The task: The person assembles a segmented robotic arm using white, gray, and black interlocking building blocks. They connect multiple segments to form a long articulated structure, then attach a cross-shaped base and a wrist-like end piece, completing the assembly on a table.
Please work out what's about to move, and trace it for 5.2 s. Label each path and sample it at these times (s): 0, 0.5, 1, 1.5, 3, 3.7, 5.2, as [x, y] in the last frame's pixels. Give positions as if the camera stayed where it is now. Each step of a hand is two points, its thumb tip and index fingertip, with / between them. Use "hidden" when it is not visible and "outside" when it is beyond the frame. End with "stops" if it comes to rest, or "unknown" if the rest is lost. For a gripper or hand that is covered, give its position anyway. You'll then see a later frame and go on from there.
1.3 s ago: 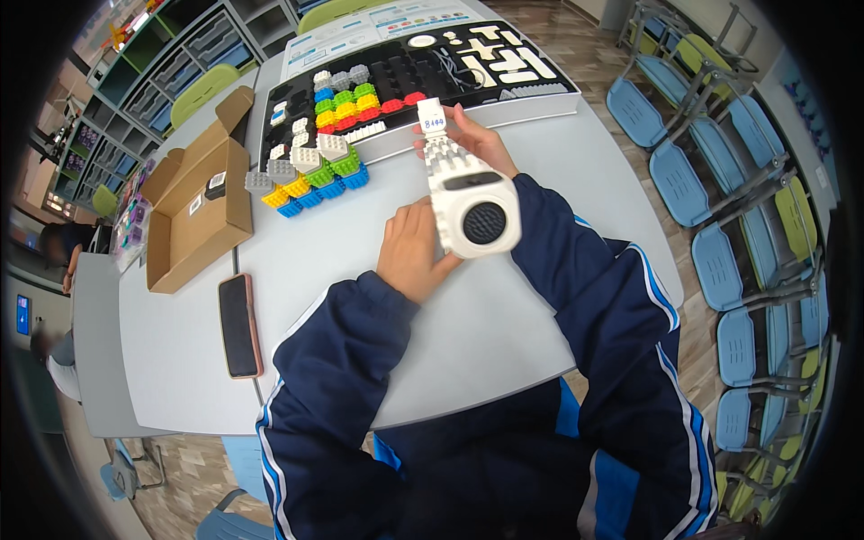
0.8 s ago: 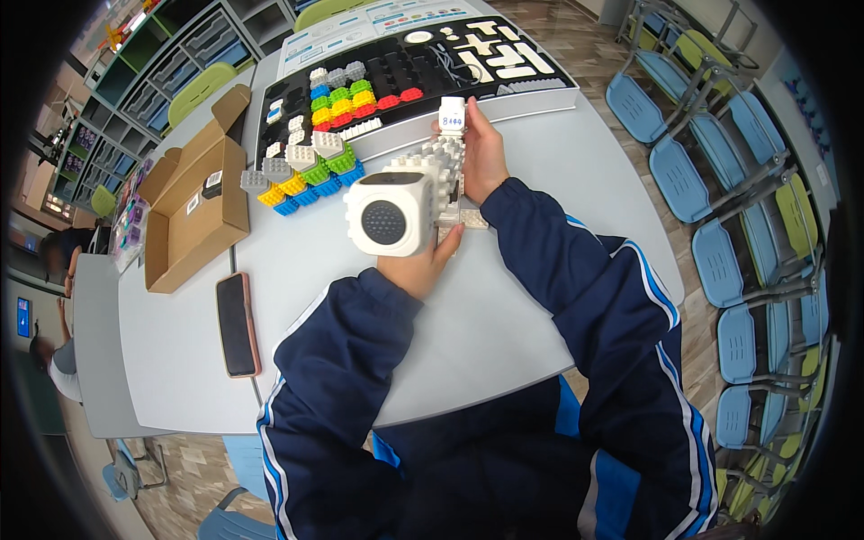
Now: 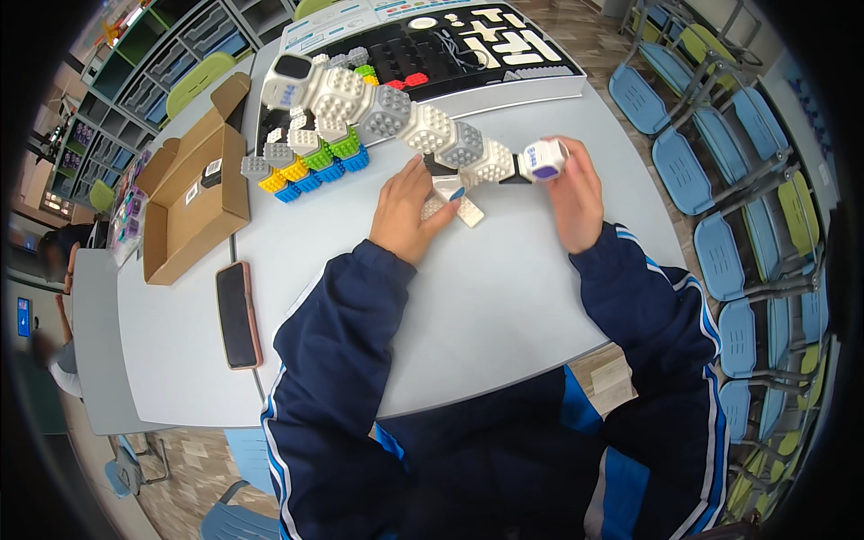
white and gray block robotic arm with cross base: [435, 139] [443, 149] [441, 151] [440, 151] [457, 148] [479, 124] [468, 148]
left hand: [449, 202]/[440, 178] [448, 208]/[439, 171] [444, 212]/[437, 171] [444, 206]/[433, 177] [446, 222]/[457, 190] [455, 232]/[461, 204] [445, 188]/[465, 193]
right hand: [569, 159]/[547, 138] [496, 287]/[499, 230] [472, 288]/[459, 258] [509, 243]/[513, 222] [543, 234]/[547, 201] [579, 176]/[566, 151] [557, 143]/[531, 137]

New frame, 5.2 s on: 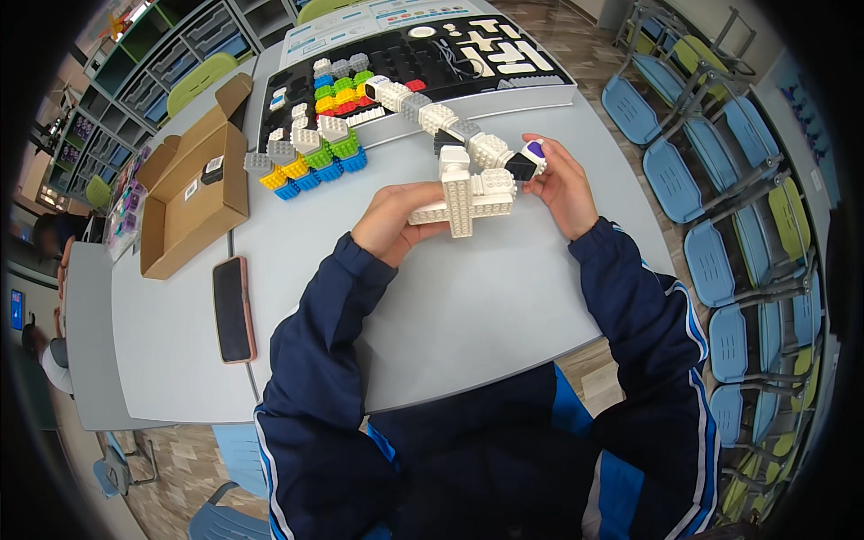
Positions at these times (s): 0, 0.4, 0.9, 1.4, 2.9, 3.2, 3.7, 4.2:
white and gray block robotic arm with cross base: [462, 146] [457, 146] [459, 149] [459, 176] stops
white, green and blue block stack: [344, 144] [344, 144] [344, 144] [344, 144] [393, 178] [401, 163] [521, 242] [486, 270]
gray, yellow and blue block stack: [273, 178] [273, 178] [273, 178] [273, 178] [317, 228] [322, 231] stops
left hand: [439, 183]/[458, 189] [449, 187]/[463, 193] [456, 193]/[466, 201] [272, 172]/[235, 180] [343, 232]/[303, 221] [346, 236]/[307, 219] [342, 267]/[264, 245] [448, 238]/[435, 183]
right hand: [546, 143]/[522, 139] [533, 152]/[517, 144] [501, 216]/[482, 175] [545, 155]/[546, 126] [390, 197]/[395, 175] [406, 175]/[411, 151] [552, 270]/[504, 176] [503, 250]/[454, 247]

